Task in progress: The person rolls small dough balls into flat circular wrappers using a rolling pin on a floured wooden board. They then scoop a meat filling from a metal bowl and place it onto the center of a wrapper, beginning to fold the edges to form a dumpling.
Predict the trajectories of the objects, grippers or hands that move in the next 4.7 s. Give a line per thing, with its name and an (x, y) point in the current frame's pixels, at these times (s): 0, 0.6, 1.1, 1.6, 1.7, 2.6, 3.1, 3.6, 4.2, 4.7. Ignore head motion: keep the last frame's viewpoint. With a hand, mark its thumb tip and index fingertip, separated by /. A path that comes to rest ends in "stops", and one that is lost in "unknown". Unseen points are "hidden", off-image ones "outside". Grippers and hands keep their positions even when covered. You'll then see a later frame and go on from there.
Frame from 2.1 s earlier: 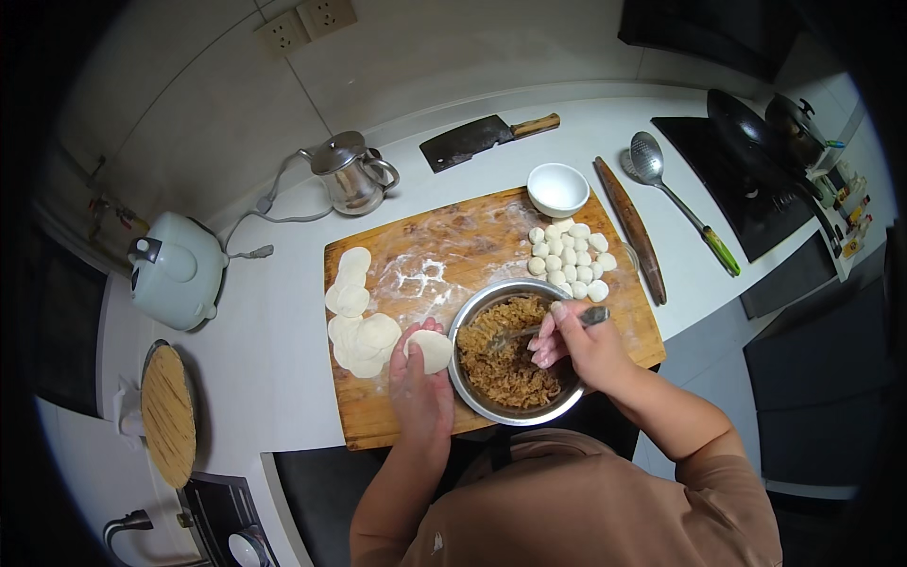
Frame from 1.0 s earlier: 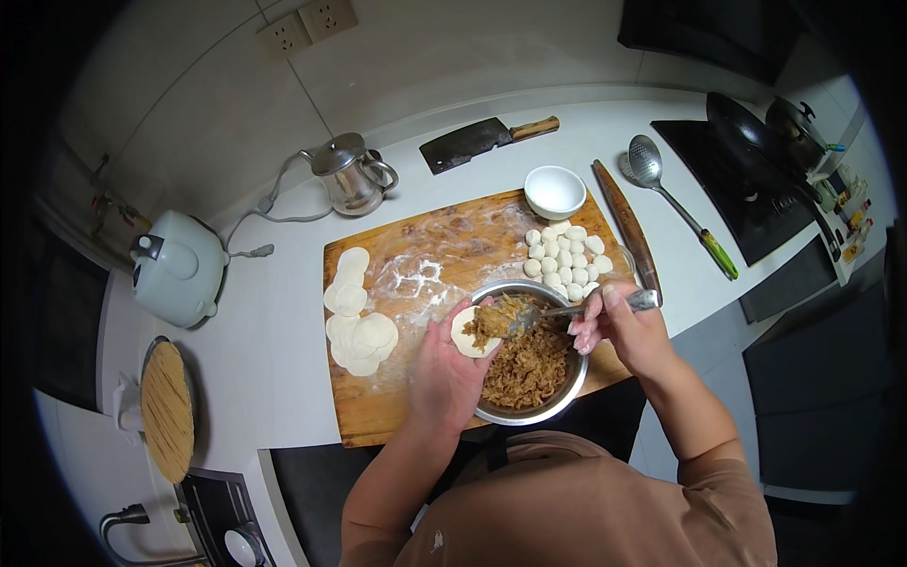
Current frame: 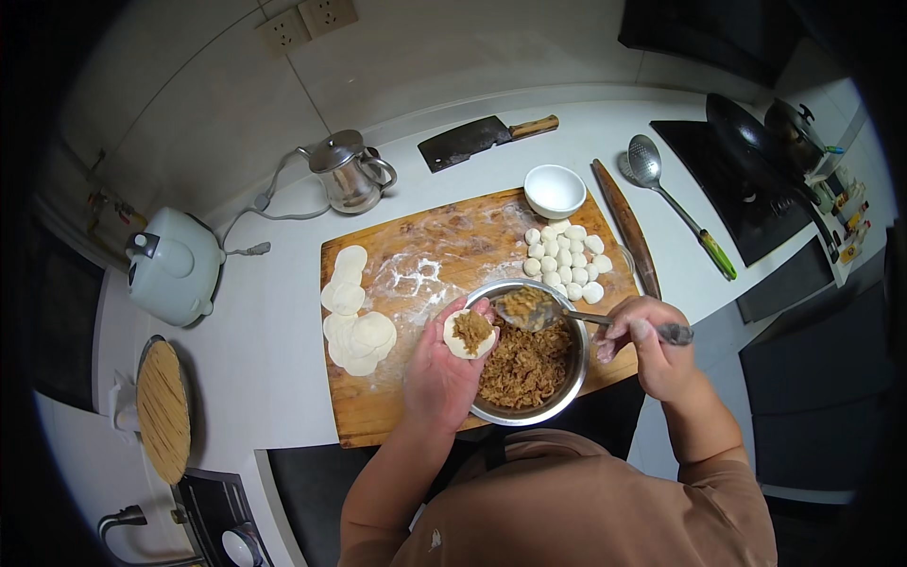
metal spoon: (588, 318) (562, 324) (569, 334) (568, 328) (579, 314) (553, 348) (565, 349) (565, 347) (560, 349) (556, 353)
right hand: (630, 314)/(607, 334) (609, 311)/(585, 334) (619, 319)/(598, 342) (613, 306)/(593, 331) (625, 298)/(602, 324) (581, 373)/(559, 363) (590, 378)/(572, 367) (588, 372)/(573, 364) (586, 373)/(570, 368) (585, 380)/(572, 374)

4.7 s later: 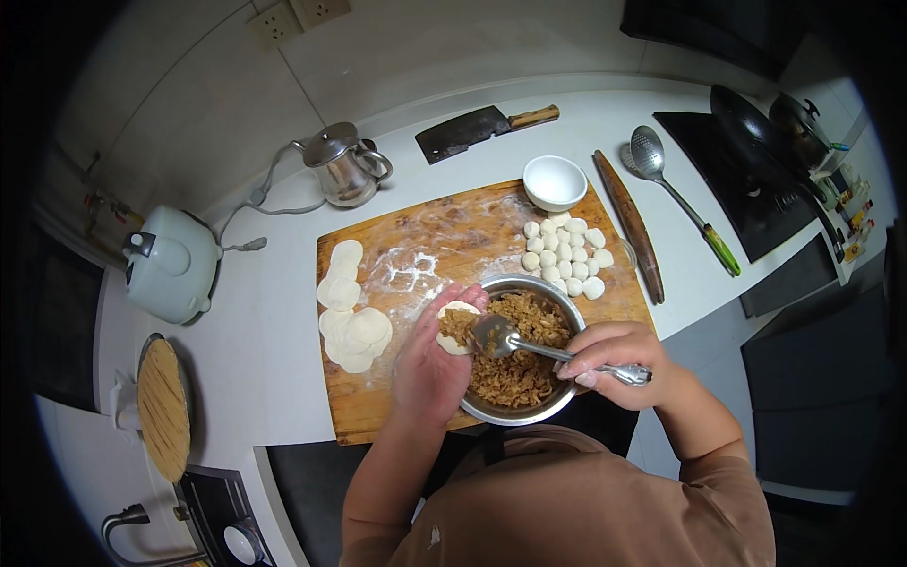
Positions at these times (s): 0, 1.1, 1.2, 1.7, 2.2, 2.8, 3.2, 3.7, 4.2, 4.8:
metal spoon: (553, 353) (536, 365) (536, 369) (529, 369) (583, 328) (557, 349) (579, 351) (568, 358) (575, 360) (562, 324)
round dumpling wrapper: (458, 327) (448, 323) (450, 322) (455, 328) (463, 335) (464, 335) (460, 332) (469, 336) (468, 332) (481, 345)
left hand: (433, 316)/(453, 286) (403, 308)/(438, 280) (406, 307)/(442, 279) (442, 332)/(445, 284) (457, 346)/(457, 309) (456, 336)/(464, 307) (449, 329)/(456, 304) (470, 335)/(473, 308) (458, 328)/(467, 301) (439, 322)/(486, 307)
right hand: (582, 380)/(569, 376) (564, 395)/(539, 378) (566, 403)/(535, 382) (548, 396)/(523, 382) (607, 336)/(601, 338) (580, 360)/(573, 358) (605, 362)/(597, 361) (592, 366)/(588, 367) (607, 363)/(597, 363) (607, 301)/(588, 310)

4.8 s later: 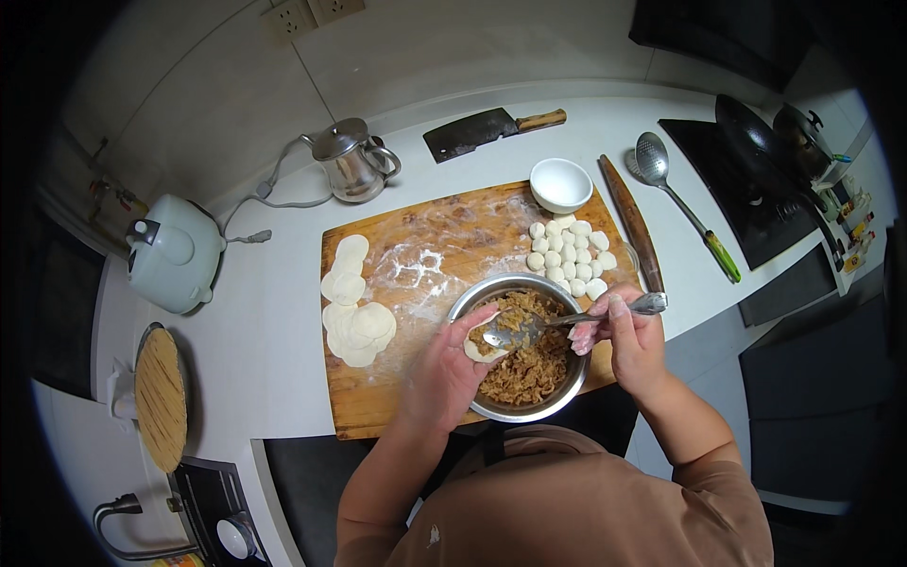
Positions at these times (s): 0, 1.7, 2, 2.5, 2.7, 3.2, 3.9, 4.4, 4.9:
metal spoon: (570, 319) (550, 349) (623, 356) stops
round dumpling wrapper: (486, 342) (453, 323) (461, 327) (472, 330) (473, 332) (487, 343) (488, 354) (480, 352) (486, 347)
left hand: (445, 317)/(492, 304) (468, 353)/(442, 283) (478, 351)/(454, 291) (488, 343)/(455, 292) (488, 347)/(458, 296) (497, 361)/(477, 302) (491, 365)/(487, 328) (476, 360)/(470, 332) (483, 353)/(477, 327)
right hand: (611, 301)/(593, 309) (573, 376)/(566, 332) (608, 373)/(600, 309) (515, 356)/(507, 336) (512, 361)/(505, 344) (523, 358)/(518, 340) (510, 365)/(505, 331) (505, 362)/(500, 338) (510, 349)/(510, 337)

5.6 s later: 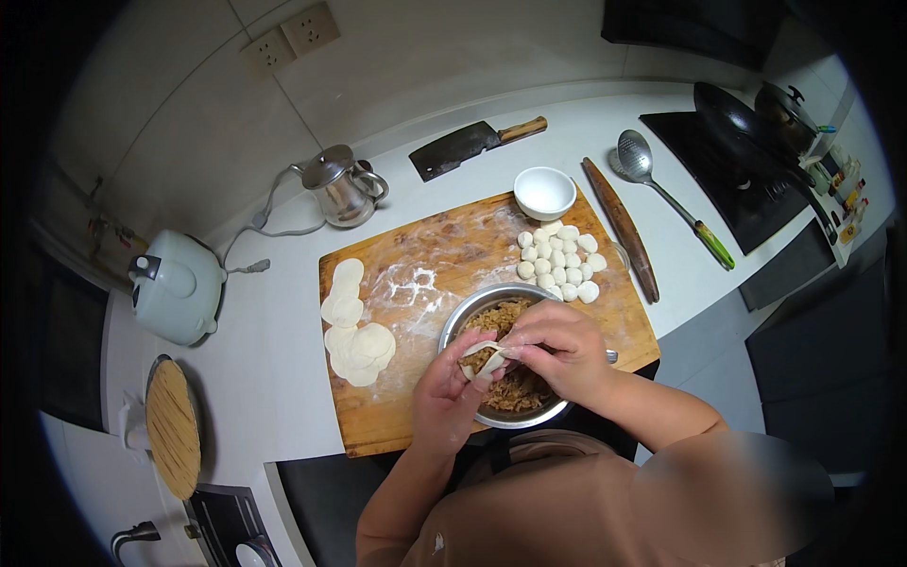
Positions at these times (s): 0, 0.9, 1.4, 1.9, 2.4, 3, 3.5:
left hand: (485, 372)/(473, 325) (495, 382)/(488, 336) (486, 385)/(473, 345) (482, 382)/(469, 338) (481, 383)/(471, 343) (494, 387)/(476, 341) (501, 381)/(495, 341)
right hand: (509, 355)/(506, 340) (513, 362)/(508, 351) (509, 377)/(496, 353) (510, 377)/(498, 358) (509, 382)/(496, 359) (511, 376)/(505, 360) (507, 375)/(492, 354)

